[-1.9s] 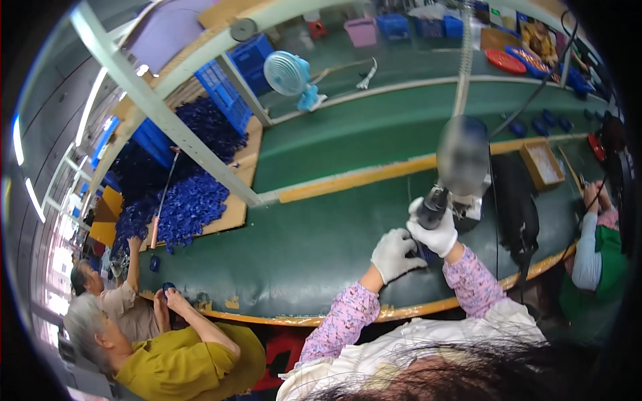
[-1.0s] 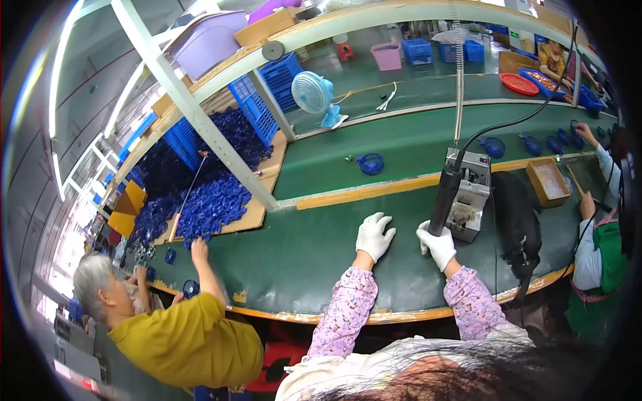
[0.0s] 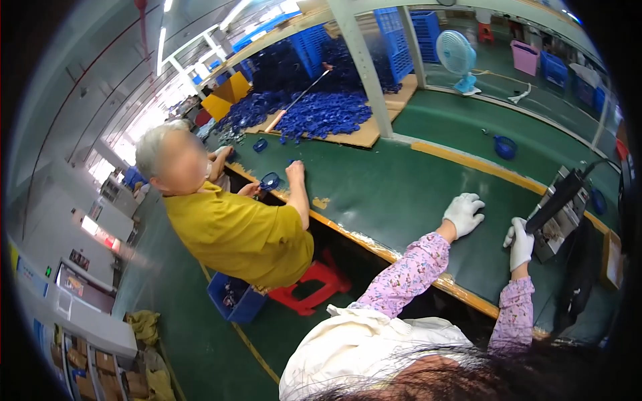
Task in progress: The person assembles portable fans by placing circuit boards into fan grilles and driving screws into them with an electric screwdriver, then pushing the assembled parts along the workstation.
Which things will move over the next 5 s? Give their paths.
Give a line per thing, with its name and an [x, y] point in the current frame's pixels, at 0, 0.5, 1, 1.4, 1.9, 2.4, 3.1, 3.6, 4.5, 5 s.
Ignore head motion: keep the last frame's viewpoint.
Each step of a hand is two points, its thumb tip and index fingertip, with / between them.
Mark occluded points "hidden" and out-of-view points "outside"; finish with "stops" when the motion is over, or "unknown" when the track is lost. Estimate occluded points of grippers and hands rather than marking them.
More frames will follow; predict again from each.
black electric screwdriver: [554, 204] [540, 190] [539, 192] [540, 191] [566, 214] [566, 214] [566, 214] [565, 216] [576, 192] [568, 197]
blue fan grille with circuit board: hidden hidden hidden hidden [386, 175] [386, 175] [386, 175] [428, 197] [504, 242] [506, 243]
left hand: [480, 216]/[480, 206] [465, 218]/[466, 208] [463, 218]/[463, 209] [464, 215]/[465, 206] [463, 202]/[464, 196] [465, 198]/[466, 191] [466, 197]/[468, 188] [402, 171]/[395, 163] [493, 264]/[501, 243] [489, 266]/[492, 245]
right hand: [514, 218]/[512, 219] [499, 213]/[496, 221] [499, 216]/[496, 223] [499, 217]/[497, 222] [535, 283]/[537, 281] [532, 313]/[535, 311] [578, 247]/[579, 246] [578, 222]/[582, 214] [552, 195]/[559, 189] [543, 203]/[550, 195]

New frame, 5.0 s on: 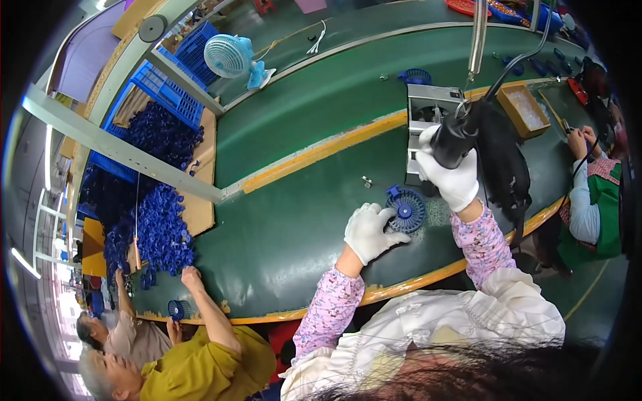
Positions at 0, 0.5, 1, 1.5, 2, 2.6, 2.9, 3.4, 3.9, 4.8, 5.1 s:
black electric screwdriver: [451, 143] [450, 137] [436, 157] [427, 166] [460, 137] [401, 179] [429, 165] [412, 172] [385, 191] [418, 177] [466, 151]
blue fan grille with circuit board: [405, 210] [407, 210] [408, 210] [409, 210] [408, 209] [403, 223] [397, 212] [407, 221] [414, 221] [432, 219] [294, 153]
left hand: [404, 238]/[393, 217] [406, 235]/[396, 225] [406, 233]/[396, 226] [407, 234]/[396, 227] [408, 234]/[397, 228] [411, 231]/[400, 225] [403, 229]/[390, 225] [408, 234]/[400, 225] [403, 240]/[398, 225] [393, 235]/[387, 222] [250, 224]/[239, 230]
right hand: [419, 155]/[422, 141] [422, 149]/[425, 135] [405, 171]/[410, 158] [399, 184]/[403, 168] [429, 142]/[434, 129] [381, 198]/[383, 186] [400, 185]/[402, 167] [386, 193]/[388, 178] [369, 211]/[369, 193] [389, 202]/[392, 185] [422, 175]/[428, 154]

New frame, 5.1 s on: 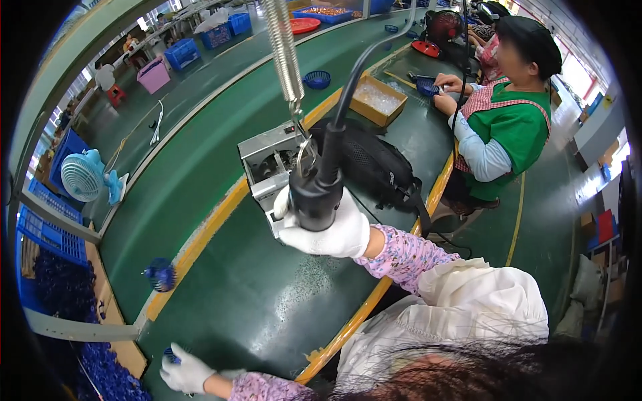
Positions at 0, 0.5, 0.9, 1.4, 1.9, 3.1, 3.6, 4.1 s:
black electric screwdriver: [315, 195] [311, 168] [315, 167] [323, 160] [296, 208] [283, 229] [306, 190] [292, 230]
blue fan grille with circuit board: [160, 275] [136, 267] stops
blue fan grille with circuit board: [173, 356] [202, 302] [239, 282] [287, 276] [290, 276] [286, 285] [286, 293] [282, 297]
left hand: [173, 348]/[168, 358] [220, 319]/[209, 319] [257, 307]/[242, 303] [302, 296]/[285, 290] [311, 288]/[294, 285] stops
right hand: [283, 241]/[278, 218] [282, 201]/[282, 184] [283, 214]/[277, 182] [334, 187]/[287, 163] [308, 238]/[267, 213] [294, 248]/[260, 235] [316, 219]/[274, 195] [312, 256]/[264, 234]

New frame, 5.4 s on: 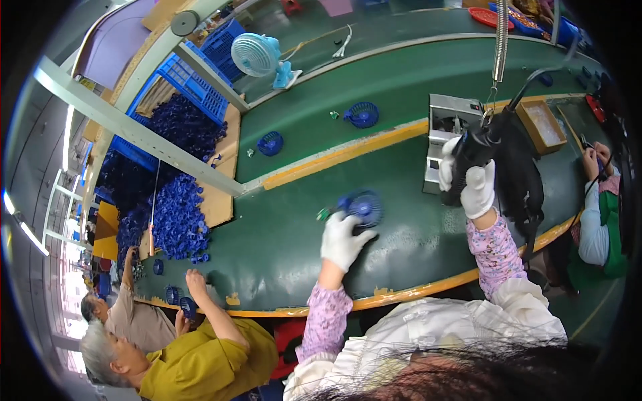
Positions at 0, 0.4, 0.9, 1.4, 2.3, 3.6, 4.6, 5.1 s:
black electric screwdriver: [470, 158] [454, 173] [435, 173] [486, 141] [424, 189] [450, 175] [485, 143] [422, 190]
blue fan grille with circuit board: [361, 210] [424, 213] [423, 213] [424, 210] [418, 221] [348, 112] stops
blue fan grille with circuit board: hidden hidden hidden hidden [245, 257] [417, 212] [420, 211] [417, 224]
left hand: [371, 233]/[359, 225] [419, 236]/[409, 227] [418, 237]/[408, 226] [420, 238]/[410, 227] [422, 237]/[411, 226] [417, 241]/[412, 223] [420, 241]/[412, 227] [422, 240]/[412, 229]
right hand: [478, 178]/[444, 148] [457, 193]/[427, 164] [440, 192]/[413, 173] [490, 157]/[463, 129] [433, 212]/[404, 188] [453, 197]/[426, 168] [486, 163]/[461, 134] [421, 217]/[404, 185]

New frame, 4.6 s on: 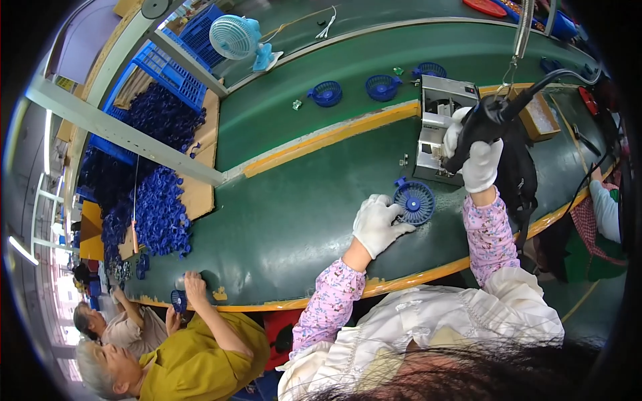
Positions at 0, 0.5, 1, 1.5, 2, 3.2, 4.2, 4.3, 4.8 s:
black electric screwdriver: [480, 128] [411, 177] [403, 182] [428, 171] [466, 164] [442, 156] [487, 120] [483, 129] [420, 169]
blue fan grille with circuit board: [412, 202] [409, 217] [407, 222] [408, 231] [338, 180] [311, 109] stops
blue fan grille with circuit board: hidden hidden hidden hidden [237, 270] [411, 205] [413, 202] [412, 203] [405, 218]
left hand: [408, 229]/[399, 214] [410, 228]/[400, 216] [412, 227]/[400, 216] [412, 227]/[401, 215] [365, 185]/[355, 178] [405, 226]/[396, 201] [413, 228]/[402, 218] stops
right hand: [483, 150]/[452, 118] [411, 207]/[391, 172] [411, 216]/[382, 184] [432, 190]/[401, 166] [450, 175]/[442, 148] [408, 171]/[414, 153] [449, 126]/[457, 113] [444, 136]/[453, 122] [392, 184]/[395, 170]

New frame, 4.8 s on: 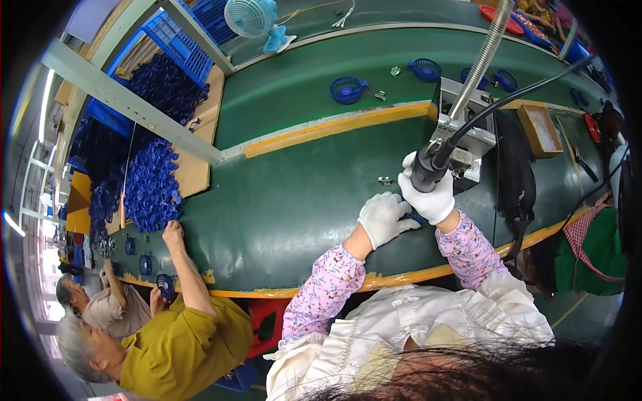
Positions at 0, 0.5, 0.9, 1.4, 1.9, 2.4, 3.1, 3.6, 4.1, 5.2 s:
black electric screwdriver: [429, 167] [480, 145] [495, 134] [499, 144] [502, 138] [509, 139] [450, 158] [444, 160] [489, 132] [499, 134]
blue fan grille with circuit board: [418, 214] [388, 174] [291, 102] stops
blue fan grille with circuit board: hidden hidden hidden hidden [221, 242] [253, 210] [420, 202] [419, 201] [420, 199] [354, 146]
left hand: [416, 224]/[406, 213] [385, 199]/[374, 189] [382, 192]/[378, 188] [383, 195]/[380, 189] [369, 186]/[364, 176] [275, 215]/[264, 220] [407, 225]/[397, 215] [406, 225]/[398, 214] [409, 224]/[399, 214] [360, 179]/[349, 166]
right hand: [400, 179]/[405, 166] [436, 156]/[444, 140] [457, 139]/[464, 126] [453, 151]/[462, 128] [462, 144]/[471, 121] [463, 148]/[472, 128] [418, 169]/[428, 153] [416, 171]/[423, 157] [455, 136]/[463, 124] [452, 139]/[460, 126]

